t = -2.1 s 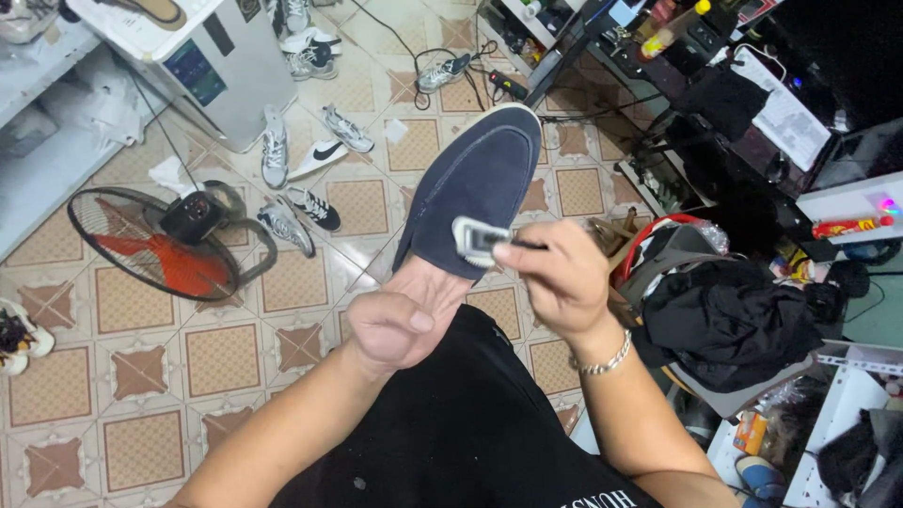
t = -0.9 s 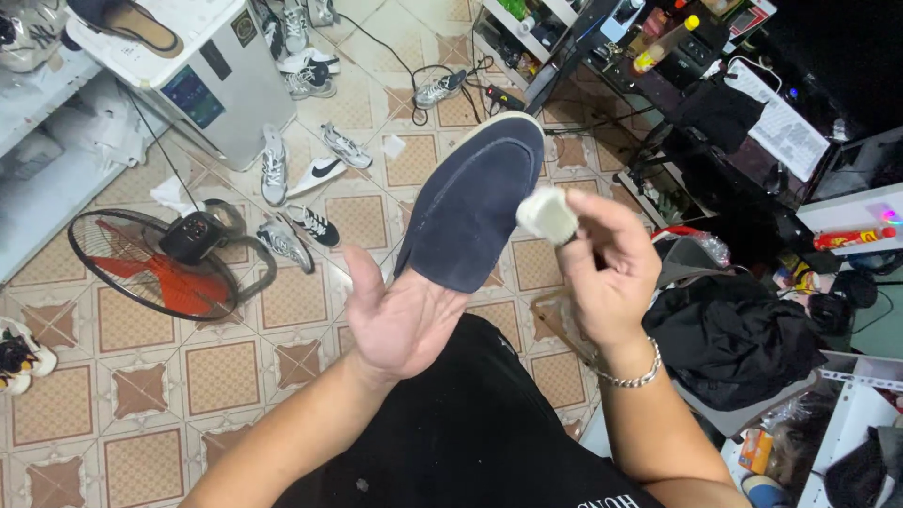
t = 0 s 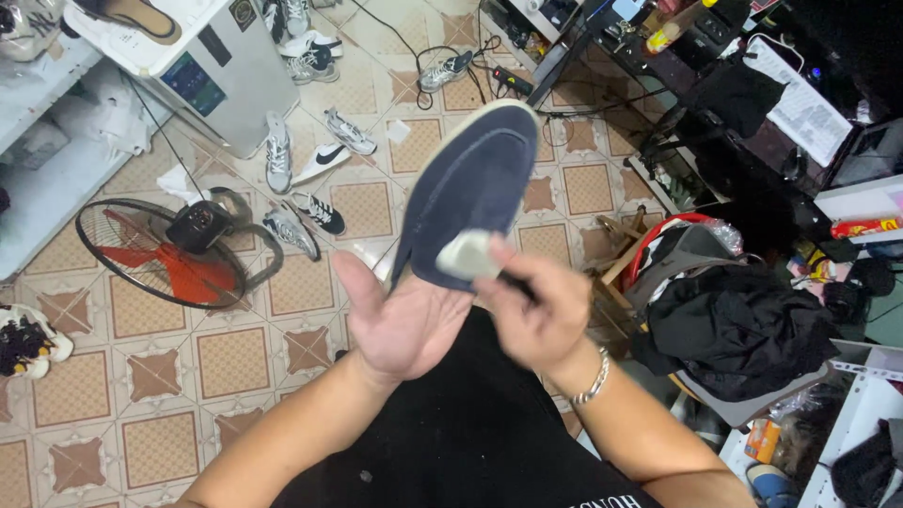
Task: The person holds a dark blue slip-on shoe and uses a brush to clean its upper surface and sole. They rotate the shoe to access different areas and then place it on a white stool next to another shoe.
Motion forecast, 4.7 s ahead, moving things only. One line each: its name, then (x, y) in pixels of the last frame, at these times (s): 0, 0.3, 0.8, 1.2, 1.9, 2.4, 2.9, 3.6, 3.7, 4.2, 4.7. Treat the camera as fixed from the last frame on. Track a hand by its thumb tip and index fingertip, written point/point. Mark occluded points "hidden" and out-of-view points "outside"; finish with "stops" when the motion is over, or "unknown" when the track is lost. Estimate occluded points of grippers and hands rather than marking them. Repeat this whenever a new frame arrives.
dark blue suede slip-on shoe: (468, 193) (464, 182) (434, 176) (441, 180) (433, 172) (413, 177) (426, 188) (426, 196) (418, 209) (415, 238) (399, 241)
white shoe brush with black handle: (476, 258) (558, 248) (522, 249) (467, 285) (554, 201) (529, 191) (469, 194) (541, 197) (583, 173) (469, 225) (463, 233)
left hand: (328, 261)/(481, 221) (319, 265)/(478, 204) (298, 270)/(455, 196) (302, 268)/(455, 225) (296, 268)/(462, 193) (289, 294)/(458, 205) (312, 291)/(466, 219) (279, 259)/(439, 205) (263, 242)/(419, 192) (288, 173)/(464, 186) (255, 188)/(438, 192)
right hand: (488, 278)/(505, 249) (537, 277)/(554, 253) (503, 285)/(526, 255) (472, 304)/(494, 274) (536, 237)/(561, 210) (509, 237)/(528, 212) (478, 236)/(504, 209) (531, 234)/(543, 216) (587, 206)/(594, 187) (486, 226)/(494, 197) (481, 249)/(475, 226)

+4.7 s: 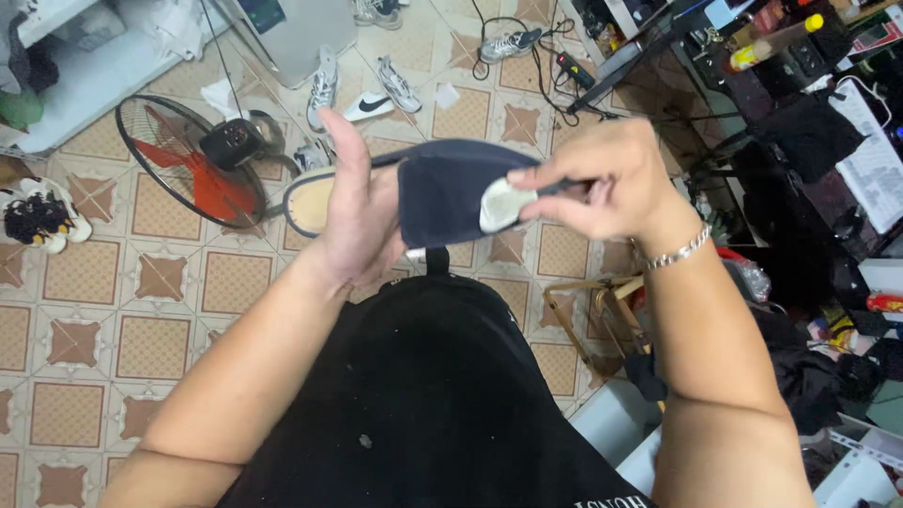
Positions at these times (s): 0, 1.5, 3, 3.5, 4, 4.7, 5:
dark blue suede slip-on shoe: (446, 195) outside outside outside outside outside outside
white shoe brush with black handle: (509, 202) hidden outside outside outside hidden outside
left hand: (315, 106)/(493, 154) outside outside outside outside outside outside
right hand: (525, 221)/(524, 196) (174, 168)/(110, 178) outside outside outside outside outside

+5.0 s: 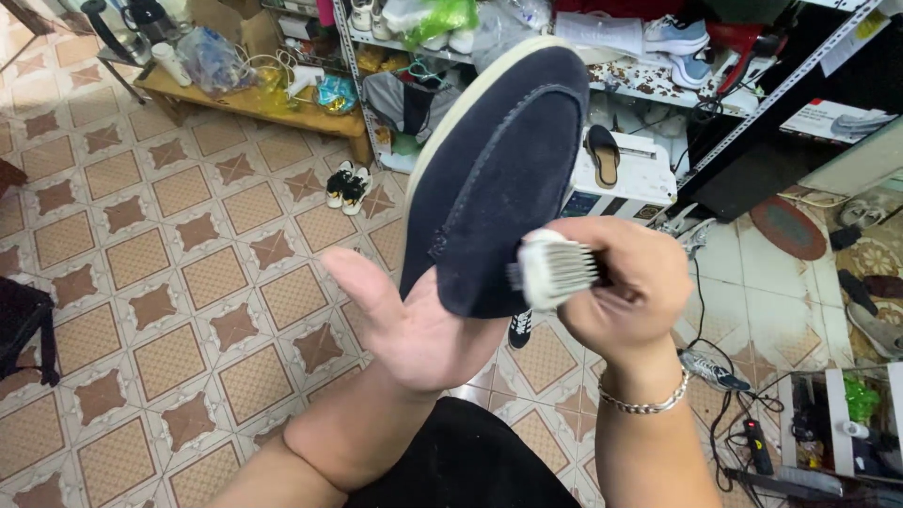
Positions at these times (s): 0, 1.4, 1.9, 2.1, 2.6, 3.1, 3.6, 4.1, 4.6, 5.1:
dark blue suede slip-on shoe: (494, 181) (495, 198) (501, 203) (505, 204) (511, 211) (514, 217) (516, 226) (506, 228) (488, 206) (478, 198)
white shoe brush with black handle: (560, 270) (716, 241) (544, 275) (515, 266) (541, 284) (546, 294) (532, 322) (611, 238) (494, 315) (480, 296)
left hand: (333, 262)/(521, 207) (319, 233)/(506, 183) (351, 239)/(518, 204) (364, 257)/(524, 245) (352, 248)/(528, 207) (345, 243)/(524, 218) (360, 256)/(536, 220) (358, 242)/(531, 213) (331, 228)/(494, 196) (333, 212)/(482, 180)
right hand: (554, 239)/(562, 227) (643, 236)/(641, 242) (561, 258)/(564, 243) (559, 268)/(548, 244) (564, 270)/(561, 255) (563, 272)/(564, 259) (559, 285)/(568, 276) (614, 271)/(633, 230) (529, 326)/(532, 303) (504, 302)/(514, 283)

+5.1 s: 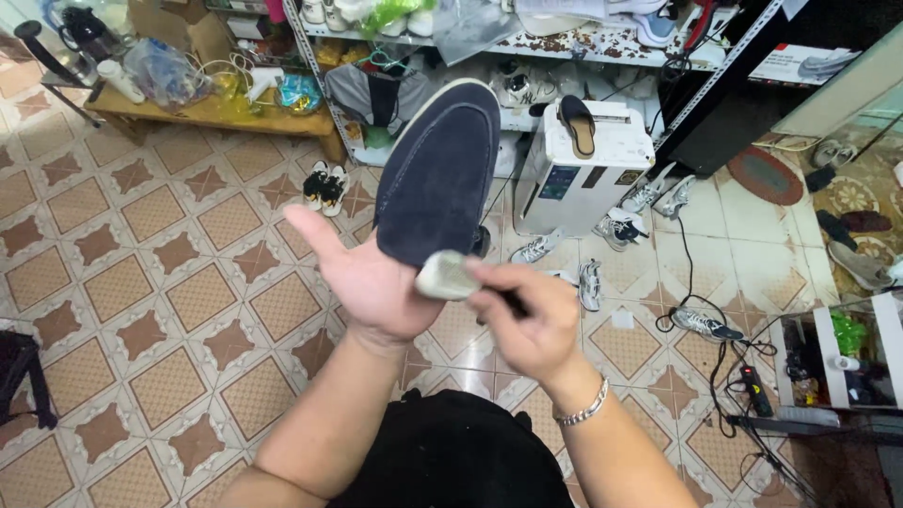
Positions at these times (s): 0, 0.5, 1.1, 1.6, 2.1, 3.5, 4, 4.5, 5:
dark blue suede slip-on shoe: (437, 175) (435, 186) (451, 199) (462, 201) (466, 209) (485, 228) (462, 209) (480, 214) (492, 229)
white shoe brush with black handle: (453, 277) (442, 293) (476, 233) (474, 259) (480, 270) (449, 286) (616, 212) (488, 270) (617, 185)
left hand: (284, 209)/(440, 155) (283, 211)/(439, 156) (290, 224)/(456, 172) (297, 225)/(468, 174) (294, 233)/(470, 185) (323, 293)/(484, 296) (315, 204)/(475, 172) (335, 209)/(489, 183) (343, 217)/(500, 199)
right hand: (479, 280)/(487, 259) (473, 289)/(479, 267) (500, 248)/(501, 235) (492, 273)/(501, 257) (507, 278)/(508, 263) (497, 281)/(501, 269) (622, 234)/(640, 213) (519, 289)/(514, 274) (612, 214)/(626, 203)

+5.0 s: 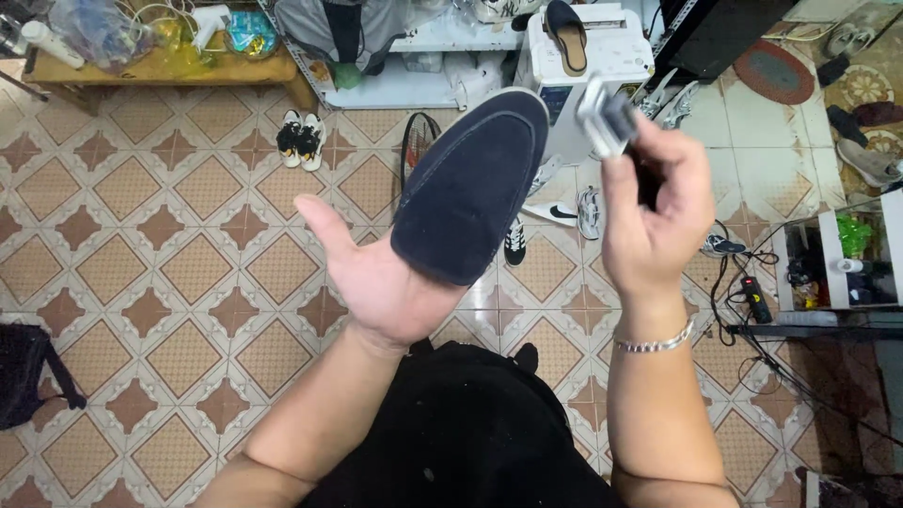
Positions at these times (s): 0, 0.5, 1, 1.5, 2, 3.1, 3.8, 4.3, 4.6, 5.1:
dark blue suede slip-on shoe: (468, 188) (429, 166) (377, 136) (404, 147) (395, 158) (417, 146) (435, 184) (448, 205) (454, 211) (465, 227)
white shoe brush with black handle: (608, 121) (607, 135) (534, 208) (428, 226) (487, 121) (518, 213) (485, 160) (626, 103) (548, 179) (607, 107)
left hand: (297, 193)/(474, 152) (277, 177)/(429, 125) (259, 167)/(359, 105) (286, 174)/(412, 120) (261, 182)/(399, 116) (244, 192)/(416, 125) (287, 221)/(457, 166) (282, 217)/(452, 173) (286, 218)/(464, 190) (300, 225)/(470, 198)
right hand: (603, 156)/(619, 142) (600, 171)/(606, 162) (551, 224)/(552, 198) (447, 239)/(454, 201) (490, 151)/(500, 128) (520, 239)/(536, 205) (510, 174)/(529, 153) (610, 137)/(627, 119) (561, 188)/(587, 158) (596, 154)/(621, 130)

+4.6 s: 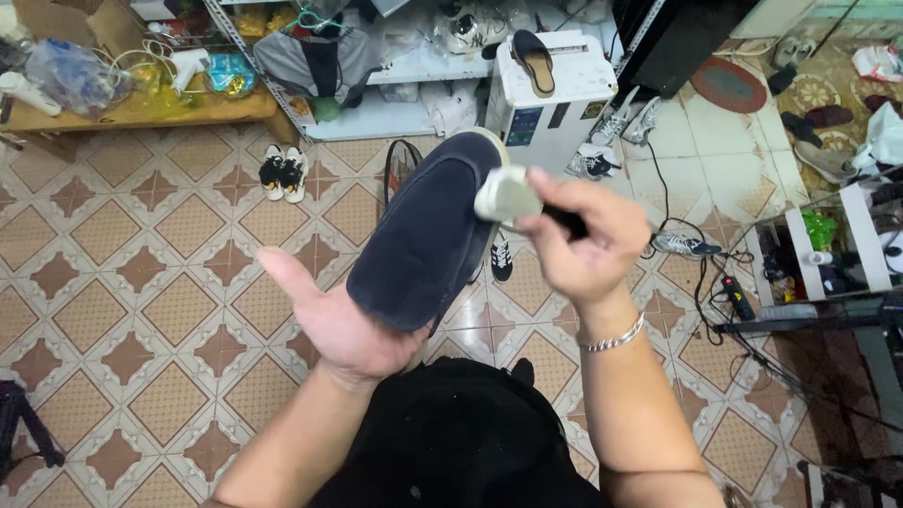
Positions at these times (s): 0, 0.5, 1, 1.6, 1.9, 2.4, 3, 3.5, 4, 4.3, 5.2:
dark blue suede slip-on shoe: (427, 234) (439, 248) (431, 254) (333, 161) (319, 180) (360, 187) (339, 150) (299, 78) (397, 108) (373, 143) (429, 176)
white shoe brush with black handle: (512, 198) (559, 129) (532, 218) (498, 218) (494, 220) (485, 216) (507, 195) (505, 179) (488, 175) (469, 216) (401, 250)
left hand: (263, 254)/(435, 213) (278, 260)/(441, 221) (276, 272)/(439, 233) (202, 208)/(320, 136) (291, 255)/(348, 165) (428, 237)/(415, 197) (395, 207)/(399, 175) (144, 119)/(270, 33) (321, 199)/(387, 145) (419, 219)/(423, 193) (458, 229)/(459, 163)
right hand: (525, 205)/(546, 175) (554, 171)/(574, 148) (559, 197)/(572, 174) (508, 233)/(513, 213) (500, 237)/(504, 217) (491, 234)/(497, 209) (515, 214)/(519, 192) (499, 213)/(492, 226) (451, 212)/(436, 190) (432, 249)/(423, 217) (436, 240)/(449, 230)

